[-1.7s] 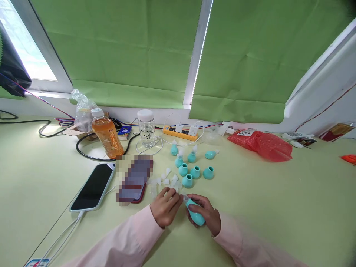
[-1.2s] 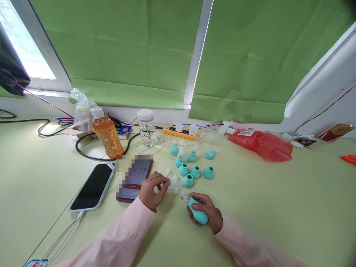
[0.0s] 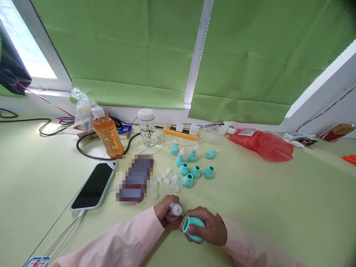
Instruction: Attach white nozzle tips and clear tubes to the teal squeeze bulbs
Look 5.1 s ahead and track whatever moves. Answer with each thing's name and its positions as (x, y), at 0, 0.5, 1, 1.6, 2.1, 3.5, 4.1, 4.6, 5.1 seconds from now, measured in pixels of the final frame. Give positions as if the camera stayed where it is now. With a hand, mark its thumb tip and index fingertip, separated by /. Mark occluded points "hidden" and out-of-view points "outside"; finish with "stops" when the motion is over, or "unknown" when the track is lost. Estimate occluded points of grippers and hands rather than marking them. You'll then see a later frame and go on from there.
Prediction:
teal squeeze bulb: (194, 228) (204, 184) stops
teal squeeze bulb: (210, 154) (210, 154) (210, 154) (234, 147) (196, 205) (192, 199) (197, 205) (197, 209) (198, 206)
translucent white nozzle: (176, 210) (176, 190) hidden hidden hidden hidden hidden hidden hidden
translucent white nozzle: (216, 151) (216, 151) (216, 151) (221, 147) (181, 208) (180, 194) (183, 199) (184, 212) (185, 218)
left hand: (181, 198)/(172, 213) (173, 195)/(174, 191) (171, 196)/(174, 192) (179, 203)/(179, 193) (187, 207)/(182, 216) (177, 195)/(182, 188) (180, 197)/(183, 198) (182, 207)/(183, 212) (183, 212)/(184, 218)
right hand: (188, 226)/(184, 233) (202, 184)/(202, 176) (211, 172)/(211, 162) (229, 153)/(236, 142) (187, 211)/(189, 202) (188, 204)/(191, 195) (191, 209)/(192, 200) (192, 213)/(190, 204) (191, 210)/(192, 202)

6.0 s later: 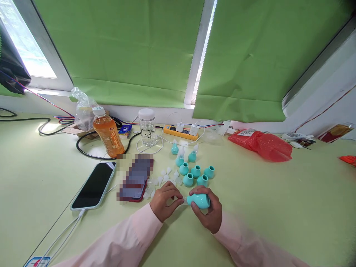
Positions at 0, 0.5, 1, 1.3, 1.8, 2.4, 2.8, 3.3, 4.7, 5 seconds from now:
teal squeeze bulb: (200, 200) (202, 198) (200, 199) (196, 205) (191, 212) (224, 180) (216, 163) hidden (214, 162) (214, 162)
teal squeeze bulb: (192, 157) (192, 157) (192, 157) (192, 157) (192, 157) (192, 157) (192, 157) (192, 157) (194, 212) (195, 204)
translucent white nozzle: (185, 201) (185, 196) (184, 197) (181, 201) (181, 199) (181, 197) (179, 189) (179, 190) hidden hidden
translucent white nozzle: (195, 149) (195, 149) (195, 149) (195, 149) (195, 149) (195, 149) (195, 149) hidden (187, 198) (188, 192)
left hand: (184, 200)/(184, 201) (178, 187)/(177, 190) (166, 181)/(172, 177) (179, 197)/(181, 197) (183, 201)/(176, 219) (181, 199)/(182, 195) (173, 195)/(182, 191) (176, 200)/(182, 192) (171, 180)/(167, 180) (167, 182)/(171, 176)
right hand: (193, 204)/(195, 195) (195, 200)/(200, 192) (194, 204)/(199, 196) (190, 209)/(195, 202) (182, 222)/(183, 211) (225, 180)/(222, 171) (221, 162)/(222, 161) (198, 158)/(195, 147) (193, 217)/(184, 208) (191, 207)/(189, 198)

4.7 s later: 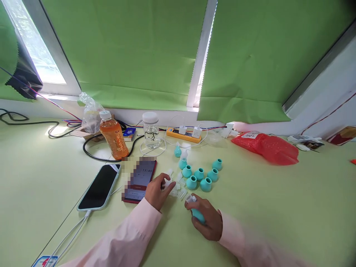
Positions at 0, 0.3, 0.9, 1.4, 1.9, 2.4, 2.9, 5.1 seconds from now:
teal squeeze bulb: (197, 215) (198, 207) (198, 204) (197, 206) (199, 204) (196, 214) (194, 219) (223, 176)
translucent white nozzle: (190, 201) (191, 195) (186, 195) (185, 196) (185, 196) (181, 208) hidden hidden
left hand: (174, 182)/(171, 182) (170, 185)/(174, 179) (183, 197)/(188, 190) (184, 197)/(187, 198) (174, 184)/(178, 182) (188, 207)/(182, 211) (190, 207)/(179, 220) unknown
right hand: (196, 220)/(187, 211) (194, 210)/(193, 201) (193, 205)/(189, 200) (192, 206)/(188, 202) (193, 206)/(194, 200) (187, 218)/(187, 210) (185, 227)/(183, 222) (179, 167)/(177, 157)

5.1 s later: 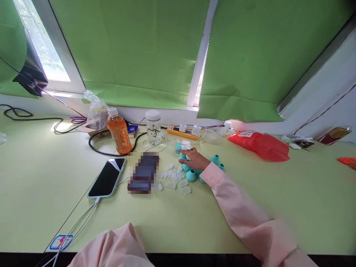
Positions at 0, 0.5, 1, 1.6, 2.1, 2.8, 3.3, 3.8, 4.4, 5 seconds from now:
teal squeeze bulb: (183, 158) (205, 150) (203, 173) (200, 198) (197, 196) (196, 196) (197, 196) stops
translucent white nozzle: (185, 148) (214, 136) (202, 162) (190, 191) (192, 182) stops
right hand: (180, 161)/(178, 151) (202, 149)/(202, 139) unknown

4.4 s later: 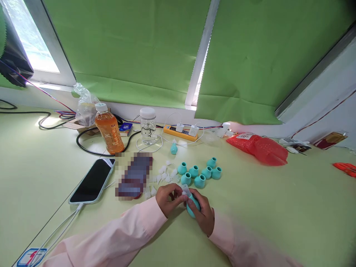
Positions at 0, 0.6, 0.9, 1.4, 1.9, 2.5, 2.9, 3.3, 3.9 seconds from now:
teal squeeze bulb: (193, 206) (194, 205) (194, 205) (193, 206) (193, 206) (195, 205) (194, 202) (189, 212) (218, 177)
translucent white nozzle: (186, 191) (187, 191) (187, 190) (187, 190) (188, 190) (191, 189) (183, 194) (180, 208) hidden
left hand: (186, 197)/(182, 198) (182, 193)/(185, 196) (182, 192)/(185, 195) (183, 192)/(185, 197) (183, 191)/(184, 197) (178, 187)/(176, 190) (177, 188)/(178, 188) (188, 198)/(175, 209) (195, 222)/(188, 214)
right hand: (187, 200)/(183, 192) (190, 197)/(186, 191) (190, 196)/(187, 190) (190, 197)/(186, 190) (192, 196)/(187, 189) (193, 196)/(188, 191) (185, 202)/(186, 200) (182, 213)/(179, 209) (214, 176)/(214, 172)

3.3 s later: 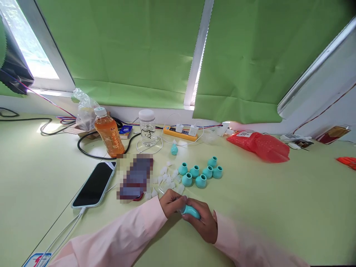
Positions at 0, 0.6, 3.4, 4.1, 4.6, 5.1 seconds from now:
teal squeeze bulb: (191, 212) (219, 177) hidden hidden hidden (212, 181)
teal squeeze bulb: (174, 150) (174, 150) (174, 150) (173, 151) (180, 152) (167, 186)
white nozzle tip: hidden hidden hidden hidden (175, 136) (172, 174)
left hand: (189, 198)/(177, 210) (197, 222)/(189, 214) unknown
right hand: (184, 214)/(181, 209) (215, 176)/(214, 171) (182, 160)/(173, 140) (173, 154)/(173, 152) (179, 171)/(173, 157) (183, 207)/(181, 200)

